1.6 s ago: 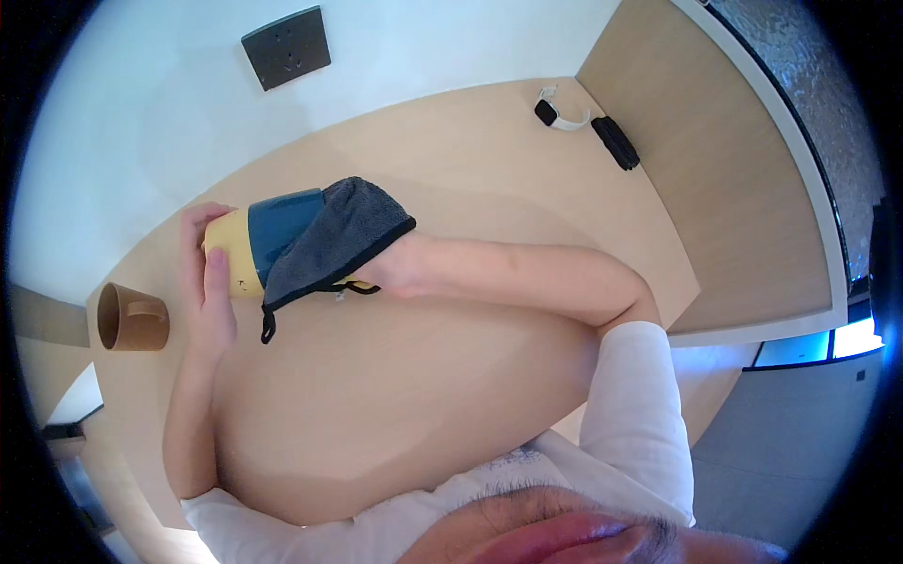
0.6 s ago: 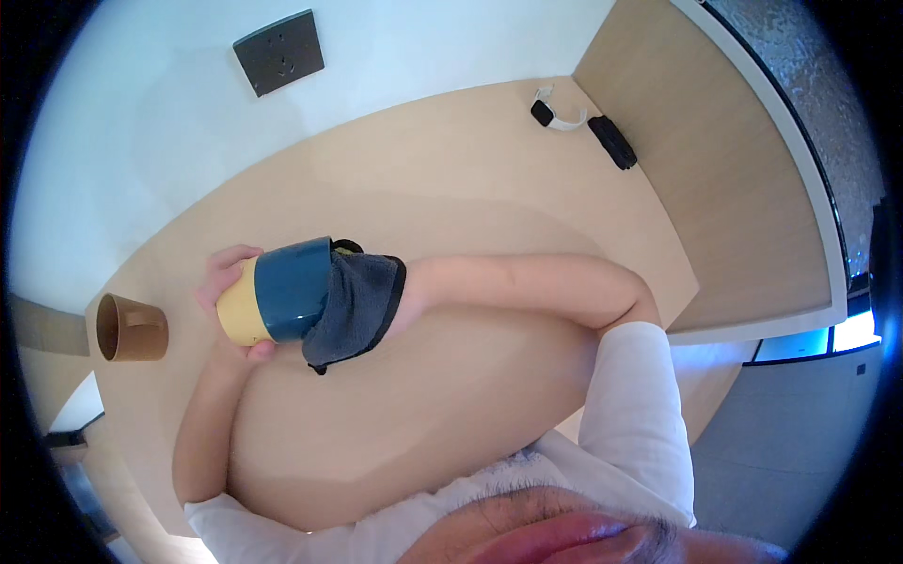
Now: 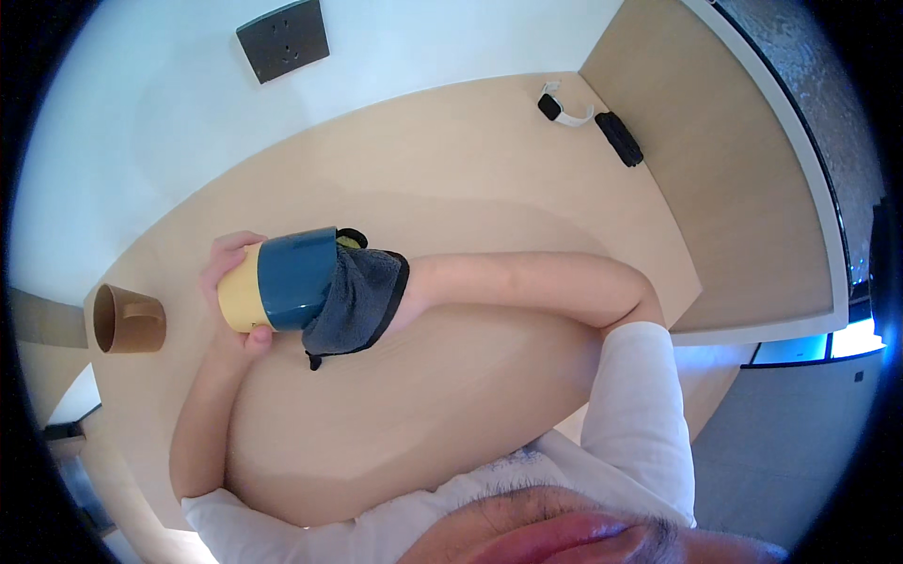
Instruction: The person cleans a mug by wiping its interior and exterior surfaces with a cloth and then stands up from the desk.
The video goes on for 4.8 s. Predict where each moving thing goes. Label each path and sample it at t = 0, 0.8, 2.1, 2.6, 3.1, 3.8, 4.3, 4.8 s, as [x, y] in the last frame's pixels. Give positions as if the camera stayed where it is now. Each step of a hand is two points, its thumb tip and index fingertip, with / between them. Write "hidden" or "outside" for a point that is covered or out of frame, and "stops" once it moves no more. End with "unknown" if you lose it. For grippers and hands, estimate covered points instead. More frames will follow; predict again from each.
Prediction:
blue and yellow mug: [278, 281] [278, 283] [267, 247] [268, 250] [259, 265] [272, 281] [286, 287] [267, 242]
gray and yellow cleaning cloth: [356, 298] [354, 301] [356, 269] [359, 263] [354, 273] [375, 301] [376, 299] [367, 265]
left hand: [272, 329]/[238, 246] [267, 326]/[238, 247] [258, 317]/[221, 232] [219, 246]/[234, 212] [211, 227]/[266, 221] [231, 304]/[227, 233] [236, 239]/[272, 251] [223, 302]/[208, 198]
right hand: [325, 335]/[313, 327] [330, 338]/[316, 330] [302, 329]/[281, 296] [304, 305]/[288, 284] [320, 313]/[295, 304] [335, 353]/[319, 336] [342, 319]/[316, 316] [316, 313]/[298, 291]

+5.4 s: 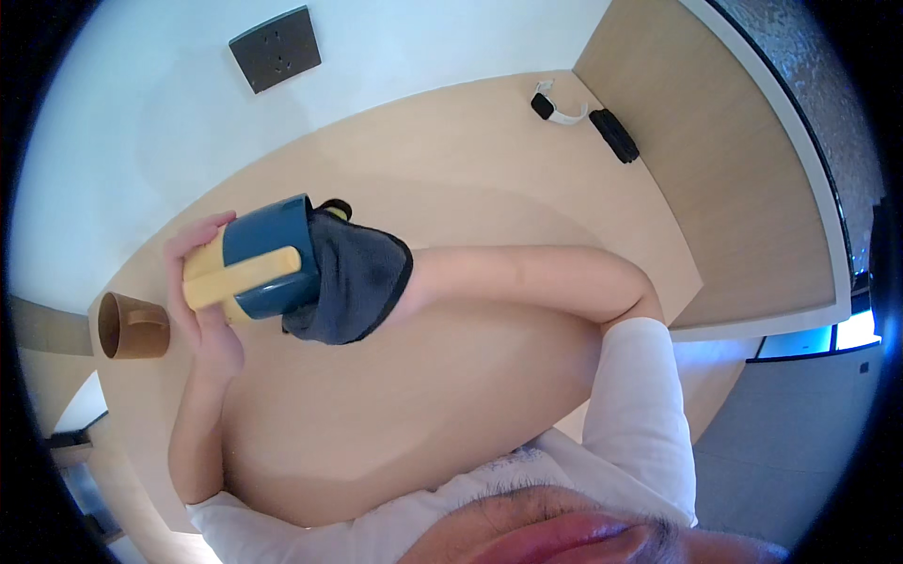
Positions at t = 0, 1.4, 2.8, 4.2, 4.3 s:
blue and yellow mug: [257, 261] [265, 304] [272, 276] [286, 287] [286, 287]
gray and yellow cleaning cloth: [356, 278] [343, 296] [358, 285] [375, 310] [374, 307]
left hand: [214, 281]/[213, 229] [260, 357]/[225, 255] [229, 292]/[241, 225] [213, 244]/[264, 251] [216, 241]/[266, 250]
right hand: [301, 322]/[280, 299] [303, 301]/[299, 298] [306, 324]/[291, 308] [334, 348]/[310, 333] [336, 347]/[311, 332]

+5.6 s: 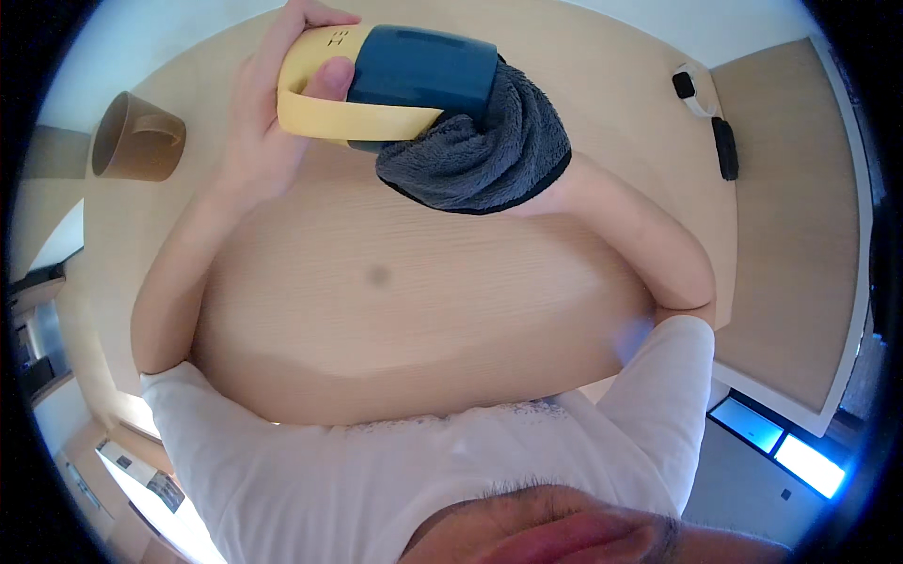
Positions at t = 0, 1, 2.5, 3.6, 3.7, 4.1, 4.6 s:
blue and yellow mug: [392, 85] [356, 56] [365, 94] [366, 103] stops
gray and yellow cleaning cloth: [488, 151] [505, 107] [449, 152] [452, 160] stops
left hand: [352, 60]/[350, 17] [292, 23]/[316, 23] [318, 56]/[350, 50] [335, 69]/[358, 59] stops
right hand: [421, 173]/[401, 142] [450, 164]/[425, 123] [395, 152]/[387, 125] [404, 165]/[401, 143] stops

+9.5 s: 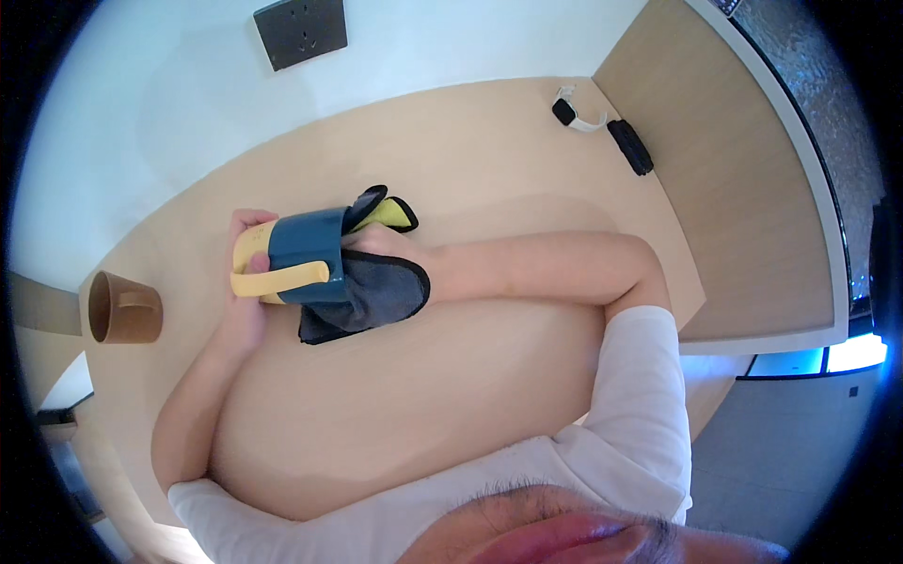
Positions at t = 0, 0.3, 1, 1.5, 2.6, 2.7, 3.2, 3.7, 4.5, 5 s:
blue and yellow mug: [292, 258] [292, 257] [294, 257] [292, 258] [302, 310] [306, 322] [311, 249] [304, 258] [334, 305] [435, 257]
gray and yellow cleaning cloth: [372, 281] [372, 280] [373, 280] [372, 281] [392, 327] [414, 348] [399, 301] [387, 296] [424, 352] [577, 393]
left hand: [260, 244]/[273, 216] [260, 244]/[274, 218] [261, 241]/[273, 218] [261, 243]/[275, 218] [285, 362]/[265, 297] [273, 366]/[261, 297] [288, 302]/[249, 211] [241, 242]/[275, 201] [338, 324]/[349, 252] [480, 314]/[499, 222]
right hand: [334, 298]/[324, 284] [333, 296]/[321, 284] [331, 300]/[322, 283] [334, 293]/[319, 281] [330, 372]/[291, 342] [349, 386]/[306, 361] [344, 304]/[315, 290] [336, 303]/[293, 290] [407, 389]/[391, 362] [576, 443]/[583, 387]

